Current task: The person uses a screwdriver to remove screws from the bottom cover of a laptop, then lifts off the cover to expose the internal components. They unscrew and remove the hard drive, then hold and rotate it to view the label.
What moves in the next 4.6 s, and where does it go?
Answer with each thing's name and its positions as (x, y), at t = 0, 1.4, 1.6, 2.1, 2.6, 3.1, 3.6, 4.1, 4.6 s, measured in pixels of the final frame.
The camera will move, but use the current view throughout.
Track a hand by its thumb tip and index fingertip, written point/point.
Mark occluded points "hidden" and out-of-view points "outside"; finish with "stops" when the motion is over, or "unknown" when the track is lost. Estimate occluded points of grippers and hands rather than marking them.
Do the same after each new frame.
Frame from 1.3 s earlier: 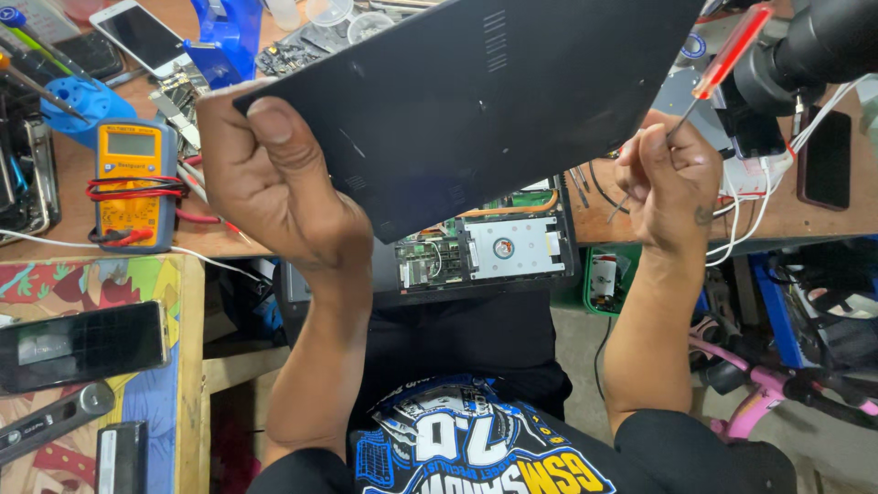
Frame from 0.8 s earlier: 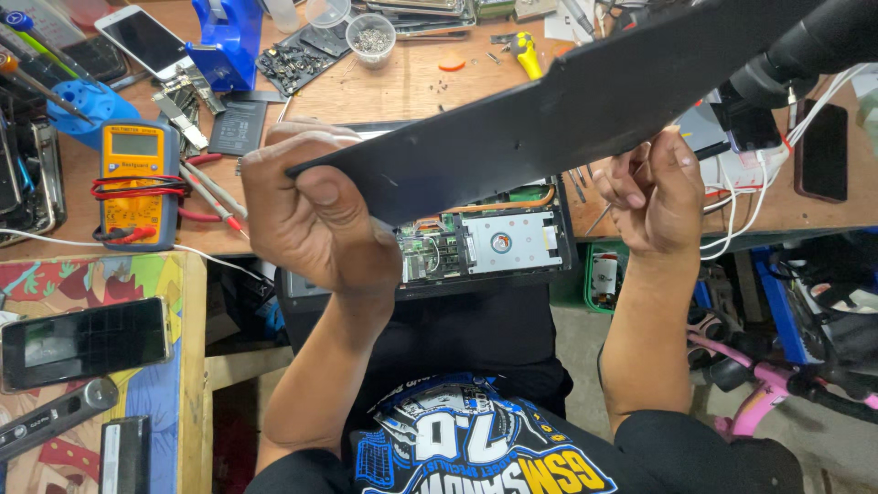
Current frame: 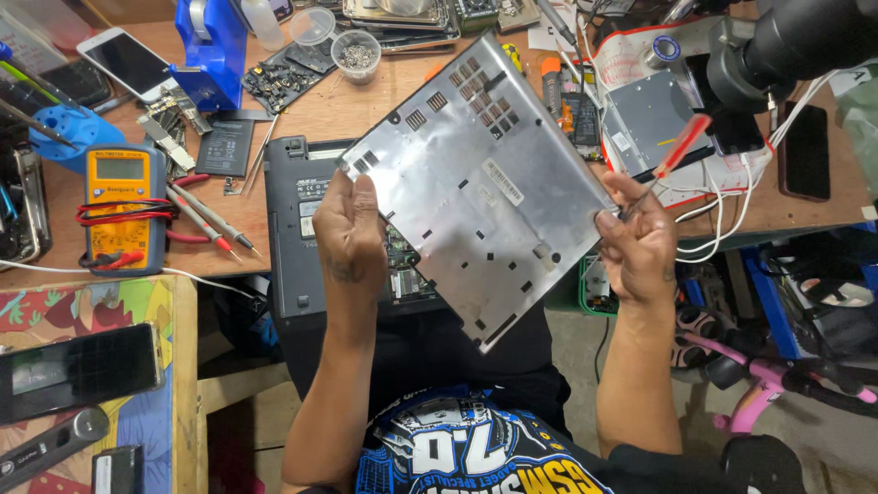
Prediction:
laptop bottom cover: (477, 189) (590, 178) (569, 179) (606, 179) (622, 194) (574, 154) (565, 162) (322, 225) outside
red-handled screwdriver: (658, 176) (630, 258) (656, 252) (708, 254) (715, 259) (680, 226) (692, 211) (524, 173) (157, 318)
left hand: (365, 175)/(379, 151) (526, 253)/(527, 231) (502, 231)/(507, 209) (537, 218)/(544, 199) (553, 227)/(558, 207) (511, 201)/(515, 181) (492, 208)/(494, 179) (256, 343)/(253, 305) outside
right hand: (601, 219)/(609, 181) (580, 278)/(589, 250) (621, 268)/(618, 254) (676, 257)/(666, 248) (687, 260)/(673, 259) (658, 237)/(642, 237) (660, 219)/(645, 222) (483, 212)/(483, 184) (177, 381)/(156, 353)

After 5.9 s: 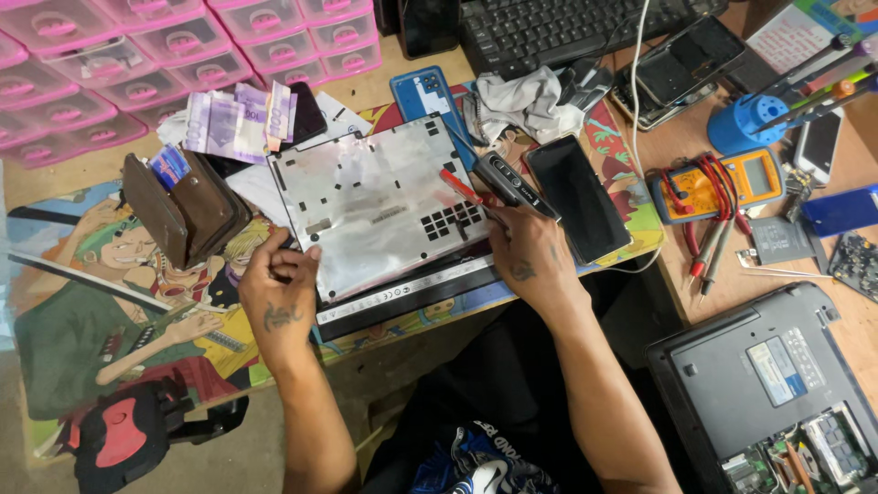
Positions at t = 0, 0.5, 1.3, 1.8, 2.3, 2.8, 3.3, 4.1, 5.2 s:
laptop bottom cover: (379, 209) (759, 278) (759, 278) (759, 278) (759, 278) hidden hidden hidden hidden
red-handled screwdriver: (476, 200) (635, 247) outside outside outside outside outside outside outside
left hand: (314, 251)/(284, 232) (543, 264)/(543, 253) outside outside outside (863, 452)/(867, 459) (847, 417)/(877, 439) (838, 422)/(863, 446) (868, 491)/outside
right hand: (493, 226)/(491, 208) (634, 270)/(638, 254) outside outside outside outside outside outside outside

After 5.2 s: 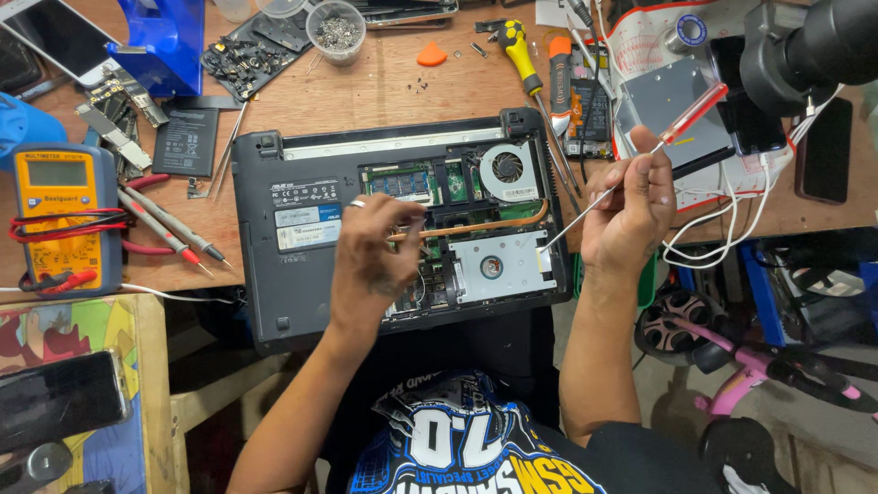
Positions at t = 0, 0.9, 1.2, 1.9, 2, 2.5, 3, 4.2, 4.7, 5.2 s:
red-handled screwdriver: (658, 145) (634, 152) (631, 152) (566, 239) (564, 240) (668, 211) (624, 213) (611, 209) (619, 191) (631, 196)
left hand: (422, 221)/(424, 213) (485, 307)/(455, 241) (481, 306)/(454, 239) (484, 308)/(455, 246) (484, 308)/(456, 246) (476, 300)/(449, 231) (479, 303)/(455, 232) (502, 249)/(498, 229) (555, 223)/(566, 222) (549, 231)/(564, 224)
right hand: (644, 158)/(638, 135) (616, 165)/(611, 146) (612, 168)/(605, 149) (558, 262)/(558, 236) (558, 259)/(558, 235) (648, 206)/(651, 206) (604, 213)/(618, 213) (583, 209)/(608, 207) (597, 209)/(664, 182) (614, 189)/(662, 163)

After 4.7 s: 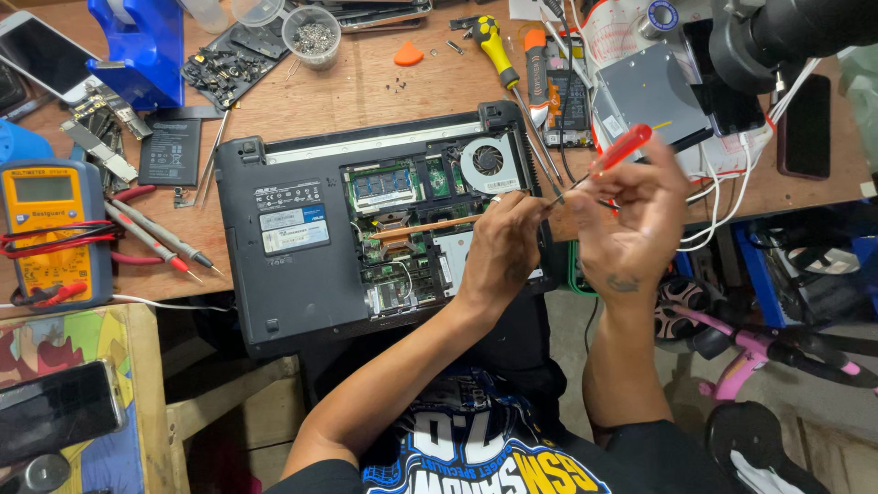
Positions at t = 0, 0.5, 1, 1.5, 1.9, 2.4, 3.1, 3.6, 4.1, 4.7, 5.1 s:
red-handled screwdriver: (590, 174) (598, 178) (601, 176) (602, 192) (599, 184) (596, 192) (589, 194) (592, 186) (606, 182) (611, 181) (603, 183)
left hand: (535, 212)/(546, 210) (529, 221)/(543, 212) (524, 228)/(542, 210) (530, 219)/(542, 210) (535, 219)/(544, 209) (536, 217)/(543, 211) (541, 219)/(534, 214) (532, 214)/(537, 208) (532, 227)/(534, 215) stops
right hand: (570, 194)/(633, 163) (582, 172)/(625, 143) (599, 163)/(601, 150) (587, 185)/(605, 173) (602, 177)/(613, 151) (601, 189)/(637, 158) (559, 195)/(582, 180) (561, 199)/(581, 193) (563, 195)/(578, 187) stops

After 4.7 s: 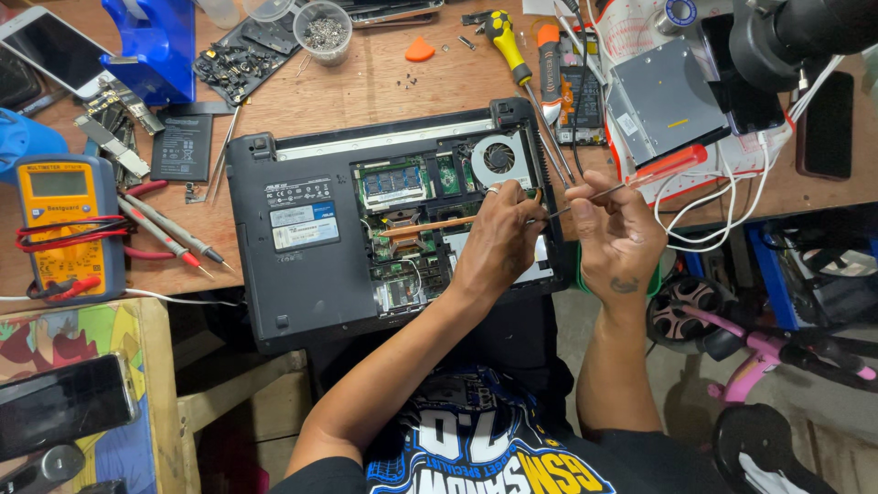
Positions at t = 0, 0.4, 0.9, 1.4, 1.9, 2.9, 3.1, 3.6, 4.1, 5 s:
red-handled screwdriver: (626, 184) (617, 186) (622, 192) (625, 181) (628, 192) (687, 202) (682, 192) (633, 196) (603, 191) (306, 248)
left hand: (540, 225)/(543, 218) (544, 226)/(542, 220) (542, 226)/(542, 220) (542, 227)/(543, 220) (544, 222)/(541, 220) (437, 205)/(433, 208) (437, 228)/(439, 225) (394, 241)/(387, 238) (374, 241)/(374, 237) (181, 349)/(171, 349)
right hand: (580, 201)/(589, 184) (579, 200)/(592, 184) (574, 201)/(590, 187) (581, 200)/(591, 178) (579, 202)/(594, 183) (620, 205)/(631, 186) (612, 205)/(627, 181) (570, 212)/(584, 188) (539, 212)/(552, 190) (277, 289)/(270, 266)

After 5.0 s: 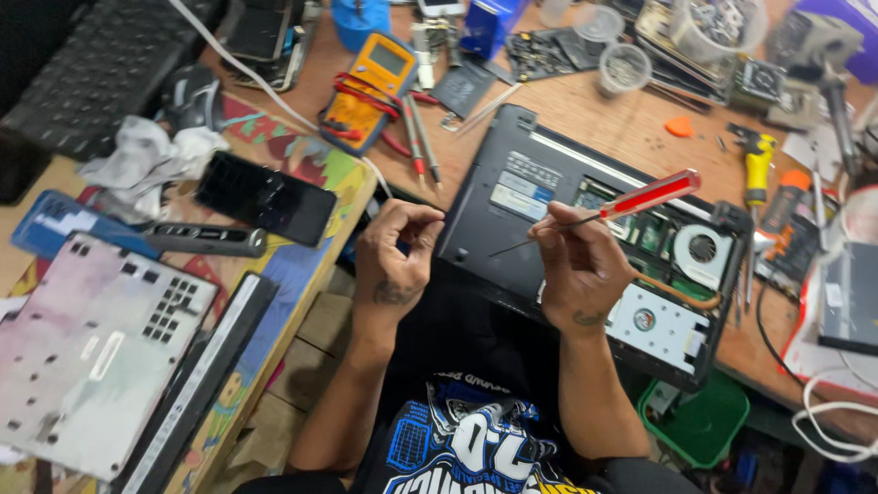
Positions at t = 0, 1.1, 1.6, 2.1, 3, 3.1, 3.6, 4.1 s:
red-handled screwdriver: (598, 215) outside outside outside (808, 400) (775, 382) (708, 354) (705, 351)
left hand: (439, 220)/(433, 216) (635, 140)/(632, 139) (641, 140)/(648, 144) (680, 155)/(692, 148) (632, 289)/(679, 282) (626, 281)/(669, 277) (621, 283)/(660, 277) (643, 286)/(682, 282)
right hand: (546, 229)/(556, 210) (796, 262)/(822, 244) (829, 295)/(854, 282) (855, 333)/outside (756, 375)/(776, 371) (728, 362)/(754, 359) (672, 341)/(690, 333) (671, 339)/(690, 328)

